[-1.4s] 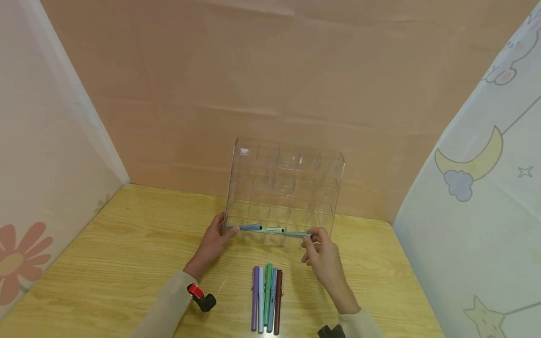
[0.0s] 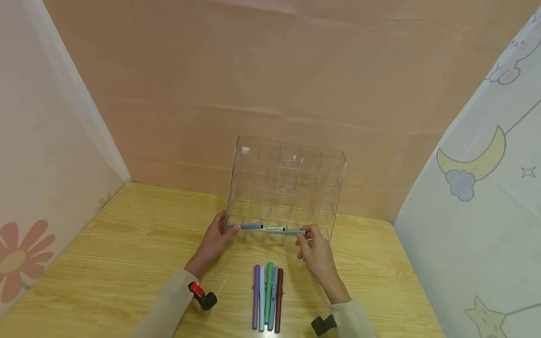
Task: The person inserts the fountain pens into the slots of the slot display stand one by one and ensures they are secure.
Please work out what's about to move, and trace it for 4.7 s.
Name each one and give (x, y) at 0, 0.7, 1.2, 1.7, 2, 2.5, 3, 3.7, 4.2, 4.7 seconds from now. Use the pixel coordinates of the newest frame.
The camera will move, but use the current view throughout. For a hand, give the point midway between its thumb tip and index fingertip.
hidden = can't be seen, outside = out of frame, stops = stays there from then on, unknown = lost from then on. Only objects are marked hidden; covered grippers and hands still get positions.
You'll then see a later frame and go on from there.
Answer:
dark red fountain pen: (279, 300) (279, 300) (279, 300) (280, 300) (281, 302) (295, 308) (303, 308) (307, 309) (306, 303) (308, 300)
right hand: (302, 235) (301, 239) (298, 258) (283, 279) (284, 281) (291, 286) (292, 288) (298, 287) (301, 281) (308, 279)

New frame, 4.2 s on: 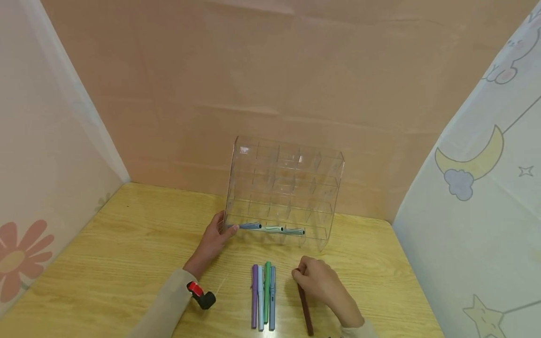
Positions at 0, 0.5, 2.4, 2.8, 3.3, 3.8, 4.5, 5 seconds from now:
dark red fountain pen: (304, 302) (306, 299) (316, 256) (321, 247) (324, 235) (325, 232) (310, 235) (307, 234)
right hand: (299, 280) (306, 278) (325, 250) (333, 241) (337, 234) (338, 231) (326, 239) (324, 238)

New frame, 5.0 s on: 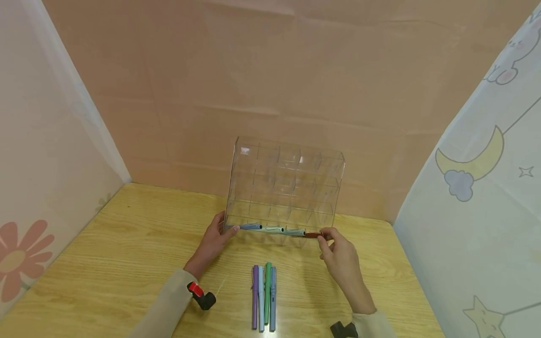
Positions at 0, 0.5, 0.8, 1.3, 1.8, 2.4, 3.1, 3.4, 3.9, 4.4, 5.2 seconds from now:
right hand: (324, 238) (323, 238) (324, 239) (324, 240) (326, 235) (327, 236) (330, 236) (333, 236) (312, 252) (285, 270) (276, 279)

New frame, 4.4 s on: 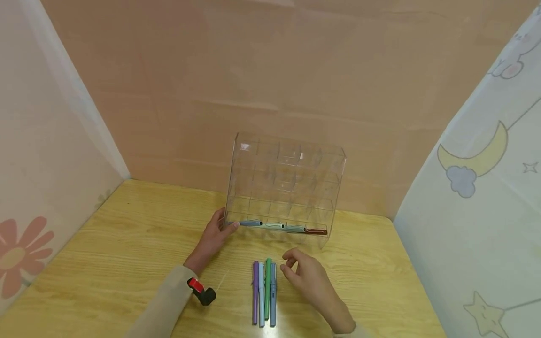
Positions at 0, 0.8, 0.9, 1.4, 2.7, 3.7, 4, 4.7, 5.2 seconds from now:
steel blue fountain pen: (273, 295) (273, 295) (274, 295) (275, 295) (287, 303) (294, 296) (296, 292) (301, 277) (311, 267)
right hand: (285, 267) (276, 276) (275, 275) (276, 275) (282, 282) (298, 271) (303, 270) (313, 267) (319, 261)

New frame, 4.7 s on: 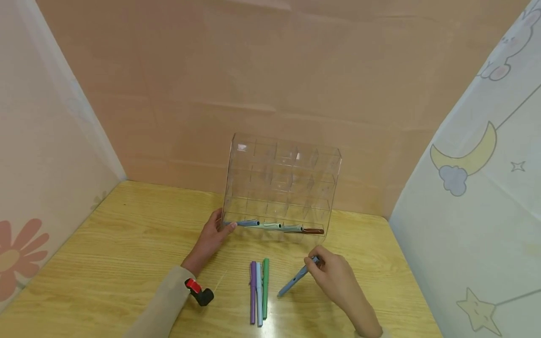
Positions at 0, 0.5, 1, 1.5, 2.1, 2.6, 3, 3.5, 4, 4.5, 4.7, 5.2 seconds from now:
steel blue fountain pen: (298, 276) (308, 266) (316, 259) (326, 253) (337, 243) (342, 237) (339, 235) (330, 234) (325, 233) stops
right hand: (310, 266) (316, 260) (327, 255) (337, 250) (351, 242) (359, 237) (356, 235) (347, 236) (342, 236) (340, 235) stops

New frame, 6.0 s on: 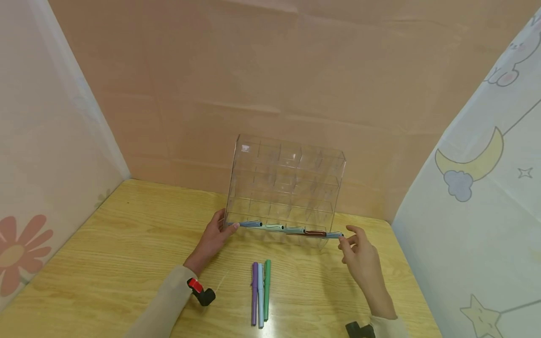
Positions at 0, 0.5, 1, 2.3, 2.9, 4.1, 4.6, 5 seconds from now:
right hand: (349, 234) (349, 237) (324, 252) (272, 265) (268, 267) (268, 267) (271, 270) (275, 273)

